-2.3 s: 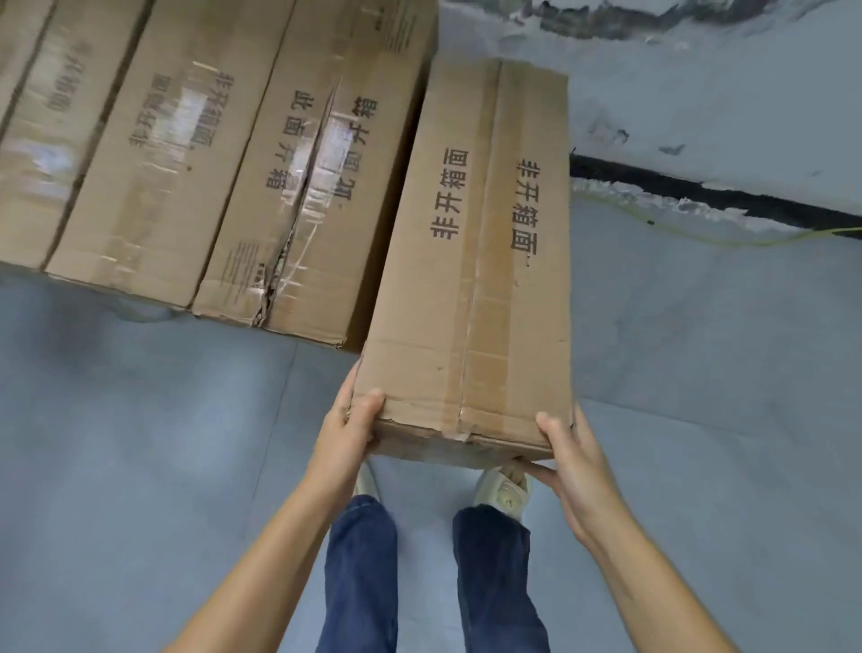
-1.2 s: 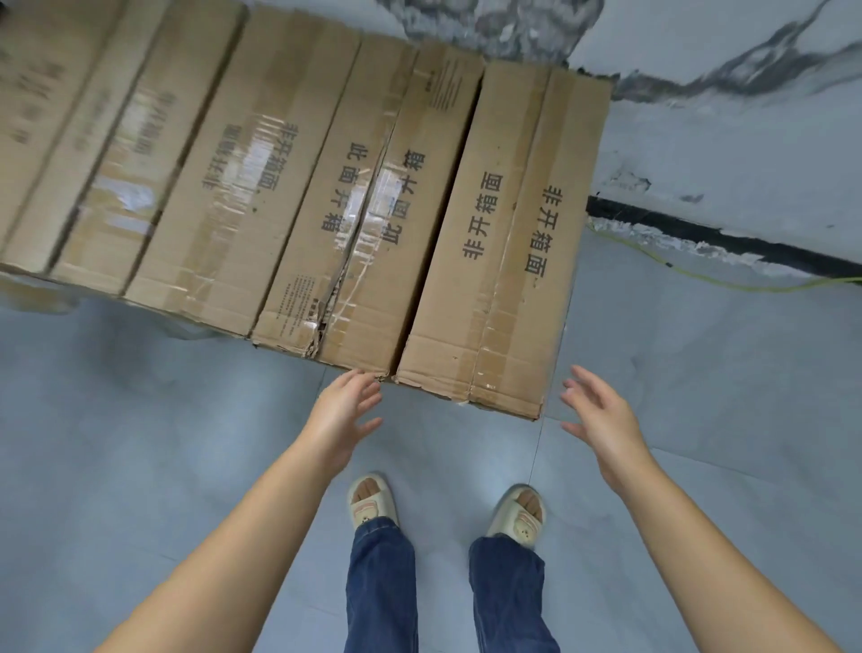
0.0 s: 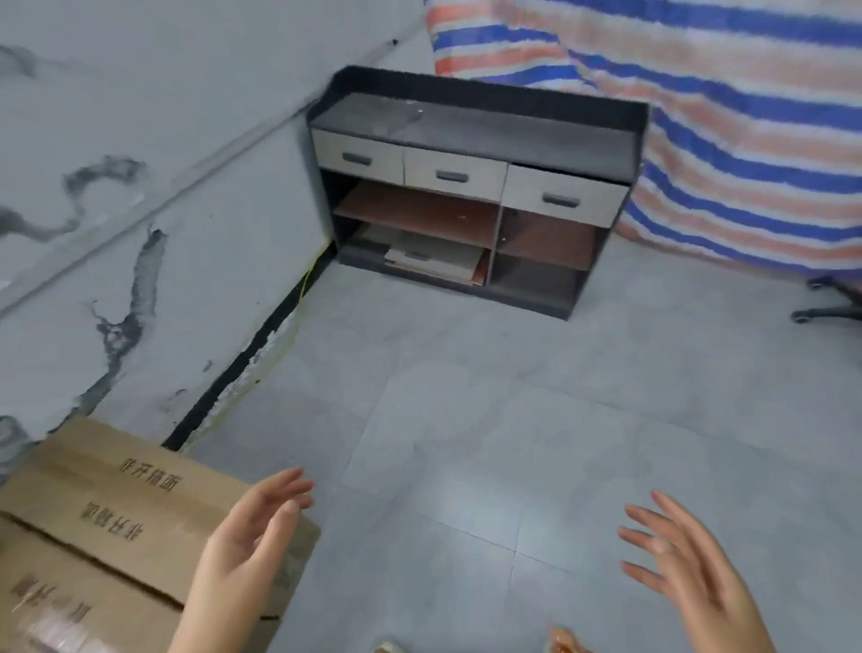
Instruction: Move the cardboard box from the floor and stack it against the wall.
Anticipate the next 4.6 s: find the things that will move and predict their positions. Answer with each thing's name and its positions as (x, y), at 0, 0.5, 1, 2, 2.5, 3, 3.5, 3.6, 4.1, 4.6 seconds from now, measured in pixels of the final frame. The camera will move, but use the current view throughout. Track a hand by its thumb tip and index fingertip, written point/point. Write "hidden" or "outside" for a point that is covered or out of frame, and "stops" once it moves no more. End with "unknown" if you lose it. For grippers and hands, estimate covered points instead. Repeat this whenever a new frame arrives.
left hand: (292, 507)/(311, 477) (818, 584)/(855, 566) outside outside outside outside outside outside outside outside
right hand: (656, 544)/(644, 497) outside outside outside outside outside outside outside outside outside

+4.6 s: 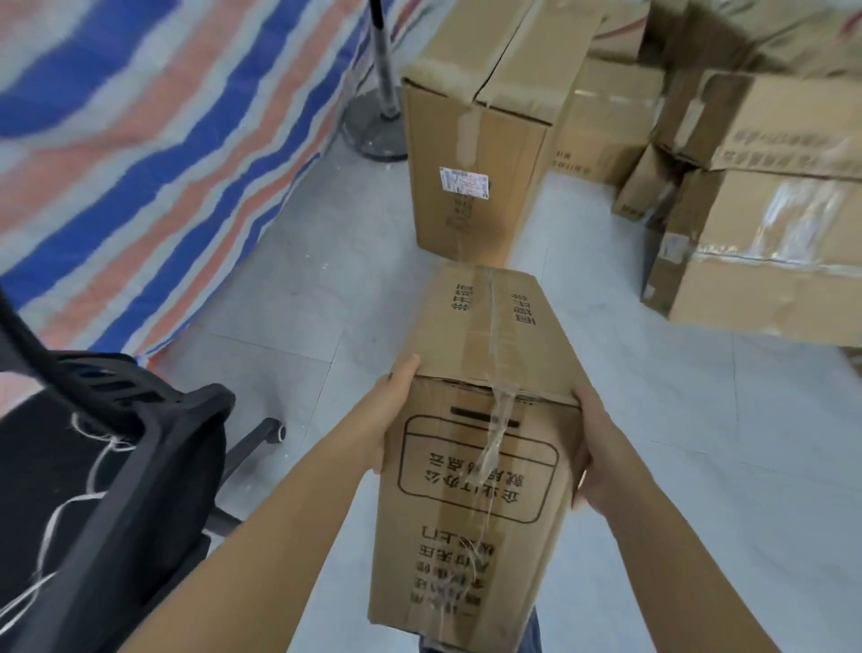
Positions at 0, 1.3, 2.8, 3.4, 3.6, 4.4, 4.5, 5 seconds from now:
long cardboard box with clear tape: (482, 424) (695, 564) hidden hidden hidden hidden hidden hidden
left hand: (410, 352)/(404, 381) outside unknown
right hand: (570, 384)/(557, 406) outside unknown

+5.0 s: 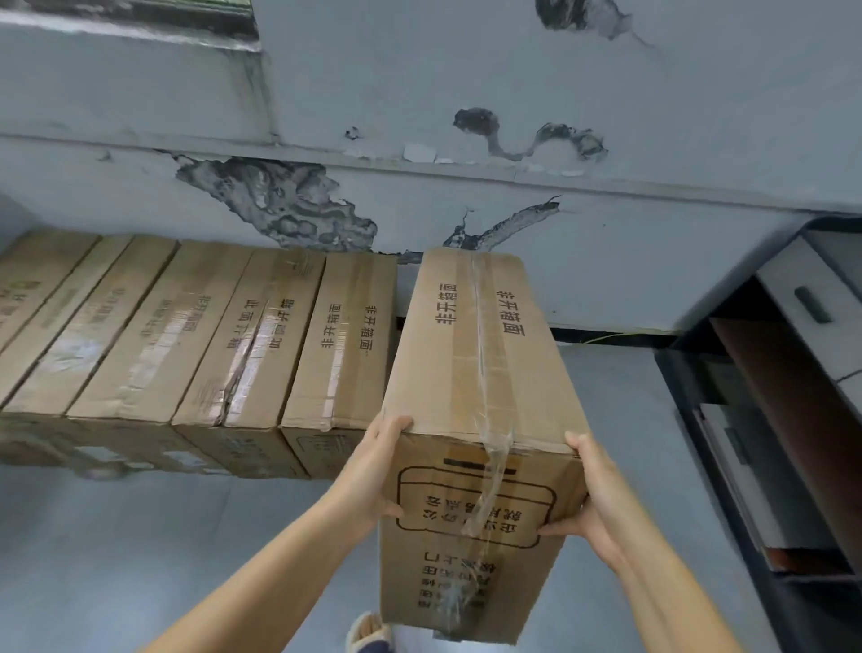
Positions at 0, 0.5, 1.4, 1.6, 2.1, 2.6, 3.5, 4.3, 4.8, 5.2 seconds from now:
long cardboard box with clear tape: (478, 417) (440, 384) (428, 347) (423, 351) (423, 351) (423, 351) hidden hidden hidden hidden
left hand: (407, 414)/(409, 412) (398, 438)/(395, 423) (387, 422)/(385, 429) (388, 420)/(375, 412) (401, 446)/(410, 402) outside/(566, 648) unknown
right hand: (564, 435)/(548, 435) (492, 451)/(487, 424) (466, 426)/(464, 410) (477, 419)/(485, 410) (594, 513)/(609, 461) outside unknown

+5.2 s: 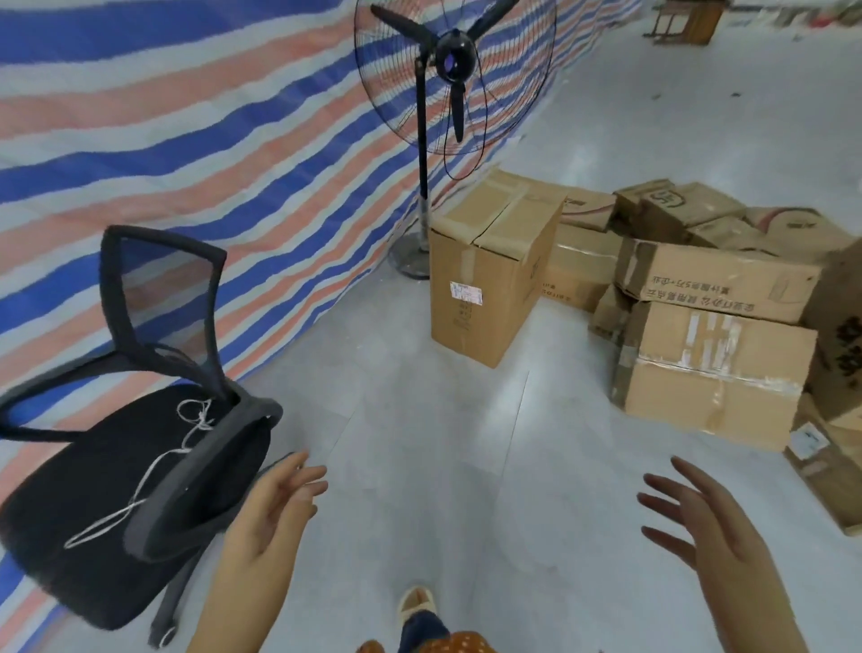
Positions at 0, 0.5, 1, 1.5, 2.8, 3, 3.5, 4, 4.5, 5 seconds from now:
large cardboard box with white label: (492, 263) (492, 263) (492, 263) (507, 256) (486, 261) (477, 252) (456, 246) (463, 319) (525, 433) outside
left hand: (303, 495)/(317, 461) (365, 269)/(377, 269) (401, 185)/(406, 187) (438, 216)/(436, 225) (448, 166)/(439, 182) (444, 163)/(436, 176) (444, 173)/(442, 183) (498, 271)/(495, 287) (711, 437)/(695, 469) outside
right hand: (685, 488)/(667, 459) (586, 314)/(570, 309) (558, 204)/(547, 201) (521, 239)/(522, 252) (530, 179)/(528, 182) (530, 170)/(527, 175) (524, 145)/(523, 152) (550, 200)/(552, 204) (598, 281)/(577, 294) (837, 515)/(795, 519)

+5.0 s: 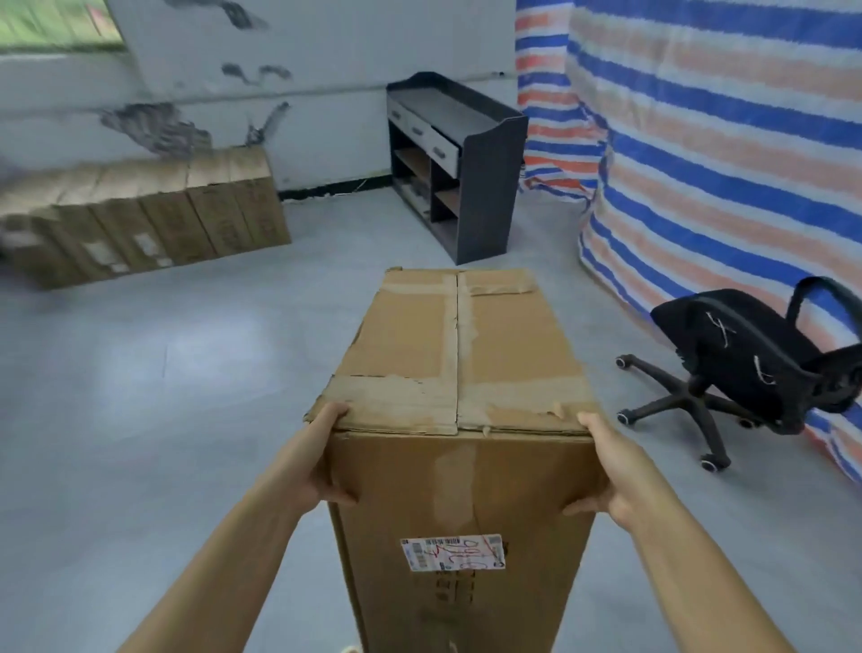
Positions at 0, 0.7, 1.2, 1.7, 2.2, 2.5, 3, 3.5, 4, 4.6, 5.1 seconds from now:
large cardboard box with white label: (458, 438) (301, 341) (327, 274) (326, 222) (328, 191) (330, 178) (314, 164) (305, 166) (301, 188) (299, 190) (302, 196)
left hand: (353, 406)/(345, 423) (157, 294)/(161, 314) (235, 204)/(233, 221) (245, 147)/(245, 157) (262, 113)/(262, 121) (270, 100)/(271, 109) (253, 90)/(254, 97) (254, 98)/(255, 103) (262, 137)/(265, 142) (265, 145)/(266, 150) (258, 119)/(255, 119)
right hand: (574, 416)/(574, 425) (345, 270)/(342, 279) (363, 187)/(367, 200) (344, 138)/(348, 150) (340, 110)/(343, 119) (339, 93)/(340, 101) (315, 85)/(316, 92) (310, 96)/(309, 99) (316, 135)/(313, 136) (315, 146)/(319, 151) (310, 114)/(311, 113)

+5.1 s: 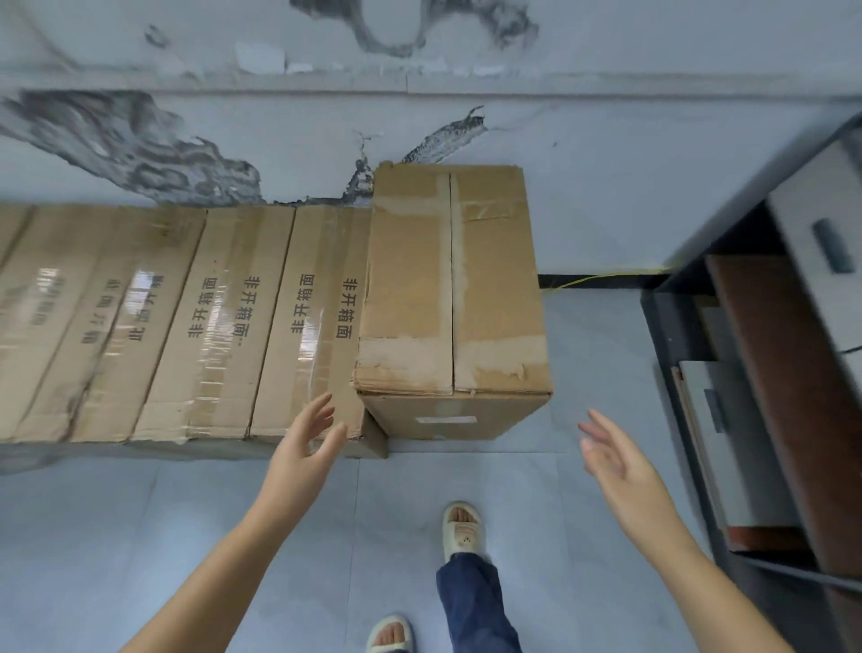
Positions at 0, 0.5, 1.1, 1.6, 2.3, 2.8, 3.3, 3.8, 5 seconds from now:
left hand: (343, 425)/(336, 392) outside unknown
right hand: (581, 441)/(583, 410) outside unknown

